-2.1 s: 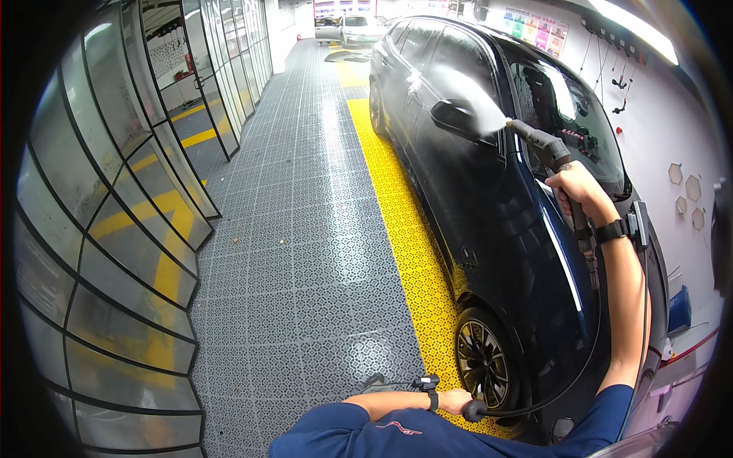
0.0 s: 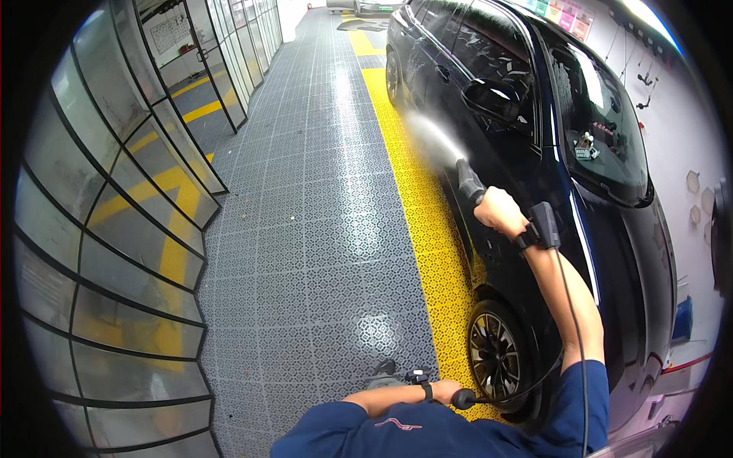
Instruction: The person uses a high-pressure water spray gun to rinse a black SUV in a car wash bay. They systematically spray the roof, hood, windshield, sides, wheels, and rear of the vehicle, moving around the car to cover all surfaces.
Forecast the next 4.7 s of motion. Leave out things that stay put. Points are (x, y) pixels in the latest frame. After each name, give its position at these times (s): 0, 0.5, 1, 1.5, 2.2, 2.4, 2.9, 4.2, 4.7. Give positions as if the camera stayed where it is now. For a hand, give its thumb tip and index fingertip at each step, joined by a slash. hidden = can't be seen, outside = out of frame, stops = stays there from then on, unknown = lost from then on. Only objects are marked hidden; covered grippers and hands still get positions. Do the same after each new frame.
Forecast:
black pressure washer spray gun: (472, 187) (469, 161) (492, 135) (481, 129) (504, 168) (595, 141) (593, 145) (585, 113) (600, 174)
black hose with ball stopper: (493, 401) (484, 389) (475, 377) (475, 377) (476, 394) (472, 394) (475, 393) (481, 364) (475, 396)
left hand: (456, 405)/(460, 400) (452, 398)/(458, 392) (442, 390)/(446, 383) (440, 391)/(447, 384) (445, 390)/(444, 383) (442, 395)/(441, 389) (443, 396)/(446, 390) (451, 378)/(457, 372) (444, 390)/(446, 383)
right hand: (486, 209)/(488, 213) (477, 187)/(481, 189) (489, 162)/(496, 163) (485, 153)/(486, 159) (505, 194)/(515, 199) (577, 170)/(585, 181) (578, 170)/(588, 179) (570, 135)/(577, 143) (590, 210)/(594, 214)

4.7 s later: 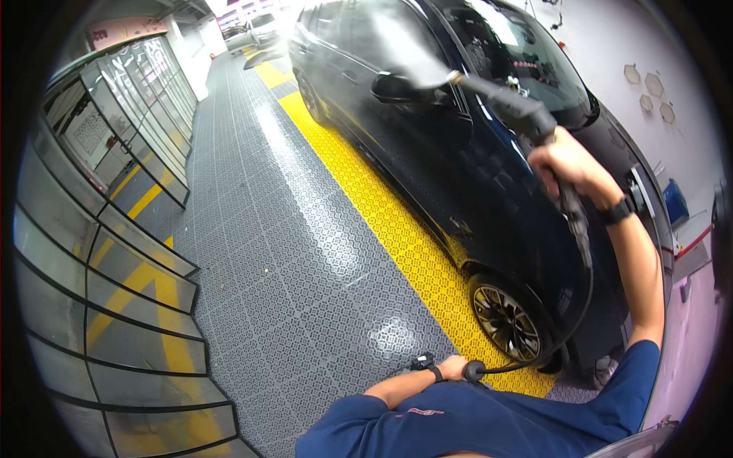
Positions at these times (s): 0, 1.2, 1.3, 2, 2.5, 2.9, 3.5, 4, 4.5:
black pressure washer spray gun: (530, 120) (568, 430) (563, 442) outside outside hidden hidden hidden hidden
black hose with ball stopper: (502, 370) outside outside outside outside outside (630, 433) (650, 397) (667, 351)
left hand: (469, 376)/(469, 369) (463, 445)/(464, 441) (464, 448)/(466, 444) outside outside outside (623, 431)/(619, 429) (643, 398)/(639, 397) (661, 355)/(658, 355)
right hand: (533, 163)/(540, 164) outside outside outside unknown

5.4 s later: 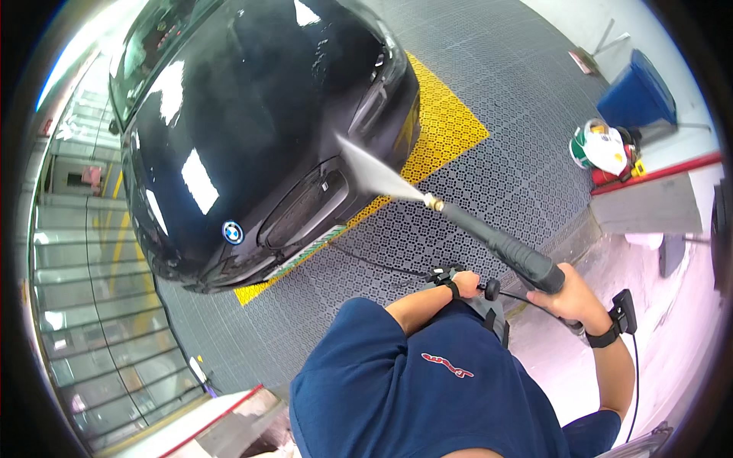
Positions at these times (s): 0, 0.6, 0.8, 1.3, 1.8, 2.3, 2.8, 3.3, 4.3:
black pressure washer spray gun: (518, 256) (531, 170) (516, 199) (492, 216) (551, 111) (575, 56) (545, 11) outside outside
black hose with ball stopper: (506, 294) (536, 252) (539, 255) (534, 247) (544, 212) (570, 141) (552, 80) (539, 40) outside
left hand: (481, 292)/(471, 286) (508, 268)/(497, 269) (512, 272)/(503, 273) (510, 271)/(501, 270) (525, 226)/(516, 230) (557, 149)/(548, 153) (538, 86)/(532, 90) (531, 45)/(527, 49) outside/(504, 1)
right hand: (527, 292)/(538, 288) (551, 195)/(556, 197) (540, 217)/(543, 216) (526, 234)/(528, 230) (571, 130)/(570, 132) (594, 72)/(595, 73) (564, 19)/(563, 21) outside outside

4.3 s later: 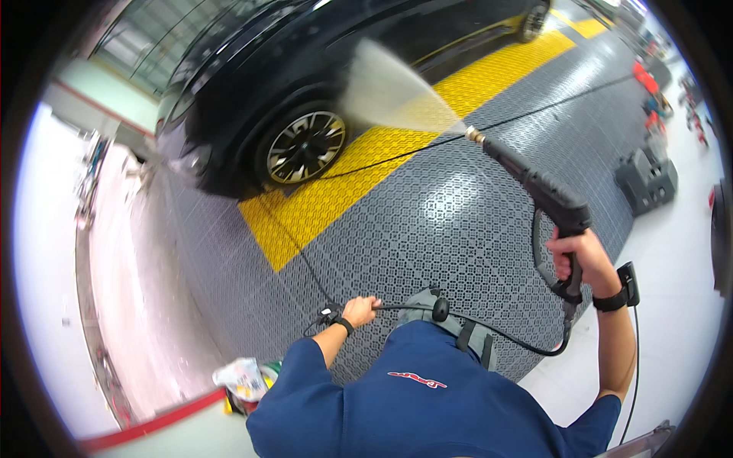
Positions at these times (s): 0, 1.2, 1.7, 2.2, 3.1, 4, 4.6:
black pressure washer spray gun: (554, 200) (640, 270) (640, 233) (646, 189) (561, 105) (591, 76) (589, 63)
black hose with ball stopper: (441, 310) (556, 329) (538, 320) (559, 272) (548, 215) (560, 142) (566, 102)
left hand: (378, 306)/(374, 305) (534, 337)/(529, 331) (513, 332)/(506, 329) (544, 289)/(535, 289) (535, 234)/(527, 239) (555, 147)/(546, 152) (558, 99)/(552, 103)
right hand: (550, 245)/(558, 240) (633, 298)/(639, 299) (639, 265)/(642, 262) (648, 218)/(649, 218) (580, 125)/(582, 123) (600, 92)/(600, 94) (596, 77)/(599, 78)

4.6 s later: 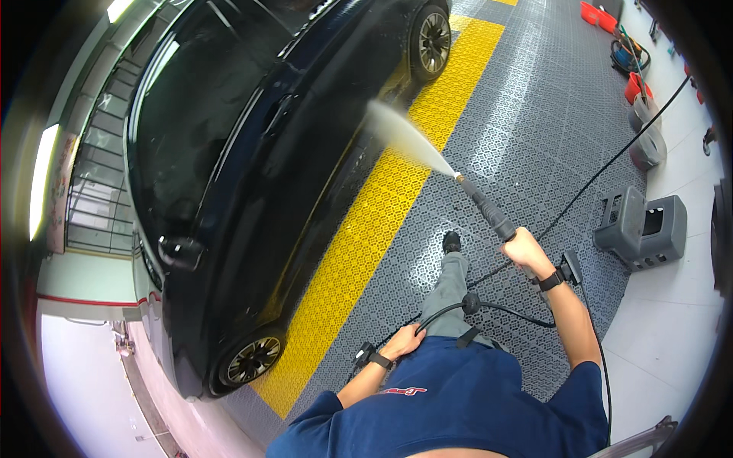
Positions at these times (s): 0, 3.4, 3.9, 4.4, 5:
black pressure washer spray gun: (493, 213) (339, 61) (346, 62) (341, 53) outside
black hose with ball stopper: (451, 308) (420, 150) (416, 147) (427, 165) (474, 121)
right hand: (505, 248)/(511, 250) (367, 61)/(365, 56) (373, 63)/(372, 57) (369, 56)/(369, 52) outside

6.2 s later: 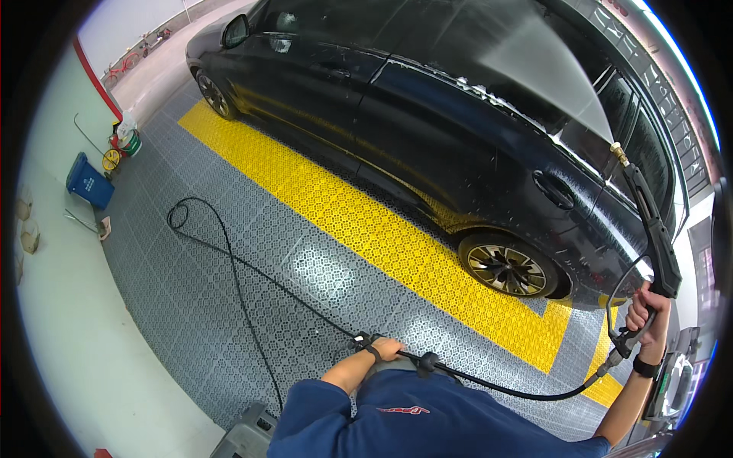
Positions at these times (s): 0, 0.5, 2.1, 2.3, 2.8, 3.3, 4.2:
black pressure washer spray gun: (661, 252) (553, 224) (611, 332) (624, 343) (636, 347) (650, 346) (619, 326)
black hose with ball stopper: (412, 357) (394, 369) (452, 387) (464, 379) (463, 395) (470, 396) (493, 411)
left hand: (403, 356)/(398, 351) (381, 369)/(378, 367) (429, 384)/(425, 381) (446, 379)/(438, 376) (454, 399)/(446, 397) (461, 404)/(452, 403) (488, 422)/(479, 422)
right hand: (648, 289)/(647, 296) (546, 269)/(556, 269) (598, 355)/(602, 357) (610, 359)/(611, 364) (621, 367)/(624, 368) (634, 360)/(636, 364) (609, 342)/(613, 342)

